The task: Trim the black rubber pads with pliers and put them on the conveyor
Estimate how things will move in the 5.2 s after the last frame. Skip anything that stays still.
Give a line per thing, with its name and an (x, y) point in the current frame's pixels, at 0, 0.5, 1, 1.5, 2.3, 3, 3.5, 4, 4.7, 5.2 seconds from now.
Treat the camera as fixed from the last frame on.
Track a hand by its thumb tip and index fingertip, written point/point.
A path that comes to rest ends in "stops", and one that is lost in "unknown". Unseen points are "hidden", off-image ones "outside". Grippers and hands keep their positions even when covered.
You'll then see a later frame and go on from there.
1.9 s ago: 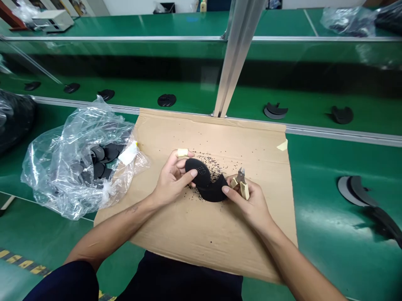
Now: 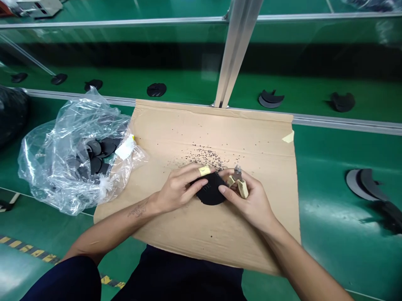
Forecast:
yellow-handled cutting pliers: (240, 184) (237, 195) (235, 206) (232, 209) (234, 208) (230, 214) (232, 201) (226, 186) (226, 187) (228, 182)
black crescent rubber pad: (214, 196) (214, 189) (212, 193) (213, 193) (213, 192) (205, 207) (208, 188) (203, 187) stops
black oval rubber pad: (209, 182) (204, 185) (203, 189) (203, 189) (205, 190) (197, 207) (200, 186) (197, 185) (197, 186) (198, 188)
left hand: (207, 181)/(217, 169) (213, 189)/(213, 175) (211, 192)/(218, 180) (210, 193)/(217, 182) (211, 193)/(215, 185) (212, 201)/(211, 200) (209, 198)/(218, 185) (209, 190)/(213, 178) (209, 192)/(214, 180) (210, 190)/(218, 178)
right hand: (218, 184)/(220, 182) (219, 188)/(220, 187) (220, 196)/(215, 194) (221, 196)/(214, 194) (217, 196)/(214, 190) (218, 200)/(211, 200) (217, 192)/(215, 191) (226, 180)/(221, 176) (228, 178)/(225, 177) (232, 175)/(230, 172)

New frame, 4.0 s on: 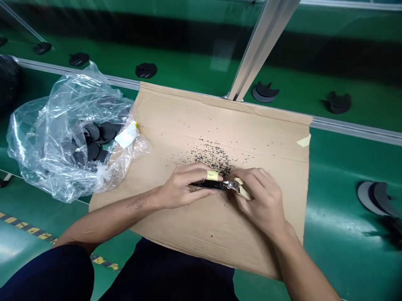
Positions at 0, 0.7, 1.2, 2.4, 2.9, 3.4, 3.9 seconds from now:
yellow-handled cutting pliers: (236, 186) (234, 187) (238, 182) (236, 210) (237, 187) (236, 189) (236, 196)
black crescent rubber pad: (212, 186) (212, 188) (212, 189) (217, 188) (220, 192) (222, 195) (223, 200)
black oval rubber pad: (205, 183) (205, 185) (206, 187) (209, 183) (213, 187) (215, 190) (216, 195)
left hand: (218, 190)/(225, 178) (218, 192)/(226, 180) (219, 191)/(230, 178) (213, 182)/(221, 176) (213, 184)/(227, 180) (217, 191)/(226, 186) (220, 198)/(232, 188)
right hand: (236, 180)/(231, 175) (238, 178)/(234, 177) (244, 176)/(241, 172) (236, 191)/(231, 189) (243, 178)/(234, 175) (242, 177)/(235, 176) (242, 181)/(235, 181)

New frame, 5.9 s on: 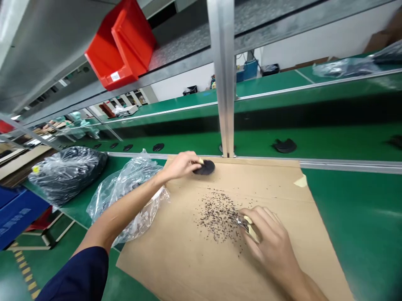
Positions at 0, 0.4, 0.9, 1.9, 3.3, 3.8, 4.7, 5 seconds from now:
yellow-handled cutting pliers: (245, 224) (238, 235) (242, 231) hidden (234, 227) (235, 228) stops
black crescent rubber pad: (206, 169) (204, 147) (199, 149) (179, 155) stops
black oval rubber pad: (202, 166) (203, 145) (198, 146) (178, 152) stops
black crescent rubber pad: (221, 149) (216, 149) (210, 148) hidden (215, 231) (214, 230) (215, 229) (216, 232)
black oval rubber pad: hidden hidden hidden hidden (208, 218) (201, 205) (209, 217) (210, 223)
left hand: (201, 165)/(203, 165) (212, 143)/(209, 141) (212, 144)/(208, 145) (138, 186)/(142, 185) (211, 216)/(215, 204) (203, 204)/(205, 196) (211, 216)/(214, 209) (213, 223)/(219, 215)
right hand: (244, 222)/(237, 214) (244, 231)/(236, 226) (244, 226)/(234, 219) unknown

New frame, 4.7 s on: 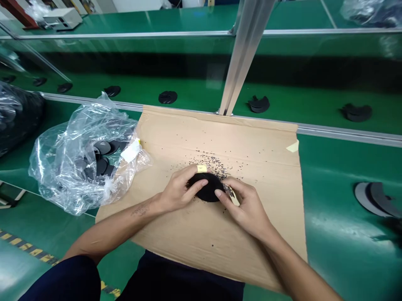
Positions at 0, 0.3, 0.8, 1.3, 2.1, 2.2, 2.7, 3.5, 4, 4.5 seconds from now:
yellow-handled cutting pliers: (232, 195) (235, 195) (238, 211) (234, 214) (237, 201) (237, 205) (235, 214) (230, 189) (225, 191) (225, 192)
black crescent rubber pad: (211, 193) (213, 197) (214, 194) (211, 197) (214, 192) (212, 195) (204, 209) (203, 190) stops
black oval rubber pad: (204, 181) (206, 188) (204, 190) (201, 192) (203, 190) (203, 193) (196, 208) (195, 187) stops
left hand: (207, 181)/(210, 173) (210, 188)/(218, 181) (214, 199)/(218, 183) (213, 198)/(217, 187) (212, 196)/(221, 181) (209, 200)/(220, 182) (212, 201)/(212, 201) (212, 195)/(213, 182) (213, 198)/(212, 187) (214, 199)/(214, 187)
right hand: (216, 187)/(218, 191) (218, 187)/(220, 191) (220, 197)/(219, 198) (221, 199)/(216, 198) (219, 194)/(219, 190) (220, 194)/(219, 193) (216, 203)/(216, 203) (227, 184)/(222, 180) (227, 186)/(220, 183) (228, 188)/(223, 187)

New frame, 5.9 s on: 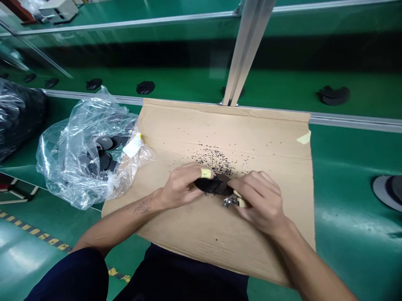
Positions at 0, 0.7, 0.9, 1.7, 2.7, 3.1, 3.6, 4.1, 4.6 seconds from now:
yellow-handled cutting pliers: (233, 201) (233, 186) (232, 186) (232, 189) (238, 203) (242, 188) (236, 186) (246, 183) (248, 191)
black crescent rubber pad: (217, 187) (219, 192) (219, 192) (224, 193) (221, 200) (204, 131) (196, 86) (188, 84) (166, 79)
black oval rubber pad: (207, 183) (211, 188) (211, 187) (216, 189) (213, 195) (197, 127) (194, 82) (186, 80) (166, 76)
black crescent rubber pad: (224, 92) (224, 92) (224, 92) (224, 92) (224, 92) (224, 92) (224, 92) (208, 92) (221, 183)
left hand: (210, 183)/(215, 177) (210, 185)/(225, 178) (213, 187)/(225, 179) (214, 191)/(225, 181) (215, 185)/(223, 181) (195, 124)/(198, 125) (204, 81)/(200, 77) (212, 87)/(208, 85) (167, 159)/(166, 158)
right hand: (231, 188)/(224, 185) (240, 179)/(230, 174) (238, 179)/(230, 176) (239, 179)/(233, 181) (236, 189)/(230, 189) (244, 181)/(237, 177) (244, 186)/(239, 184) (244, 180)/(241, 172) (227, 186)/(234, 191)

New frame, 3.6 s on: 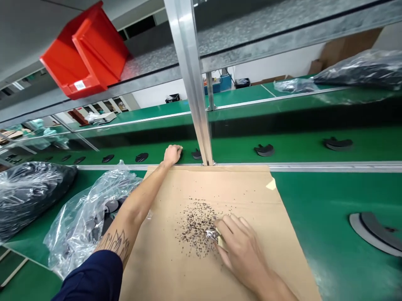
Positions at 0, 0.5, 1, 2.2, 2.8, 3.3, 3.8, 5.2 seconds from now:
yellow-handled cutting pliers: (214, 235) (219, 230) (217, 237) (220, 231) (216, 234) (215, 237) (215, 239) (211, 263)
black crescent rubber pad: (180, 154) (171, 157) (152, 163) stops
black oval rubber pad: (179, 151) (170, 154) (153, 160) stops
black crescent rubber pad: (197, 155) (187, 158) (198, 233) (200, 234) (201, 241) (199, 242) (198, 242) (197, 246)
black oval rubber pad: hidden hidden hidden (178, 203) (192, 225) (191, 228) (192, 228) (186, 242)
left hand: (186, 149)/(184, 147) (189, 155)/(187, 153) (155, 213)/(154, 213) (175, 197)/(190, 195) (192, 225)/(195, 213) (190, 227)/(195, 210) (192, 230)/(195, 212) (194, 245)/(198, 235)
right hand: (222, 234)/(215, 232) (217, 227)/(213, 219) (199, 233)/(210, 239) (203, 227)/(208, 233) (199, 230)/(206, 238) (198, 232)/(205, 240) (199, 231)/(209, 244) (203, 246)/(196, 248)

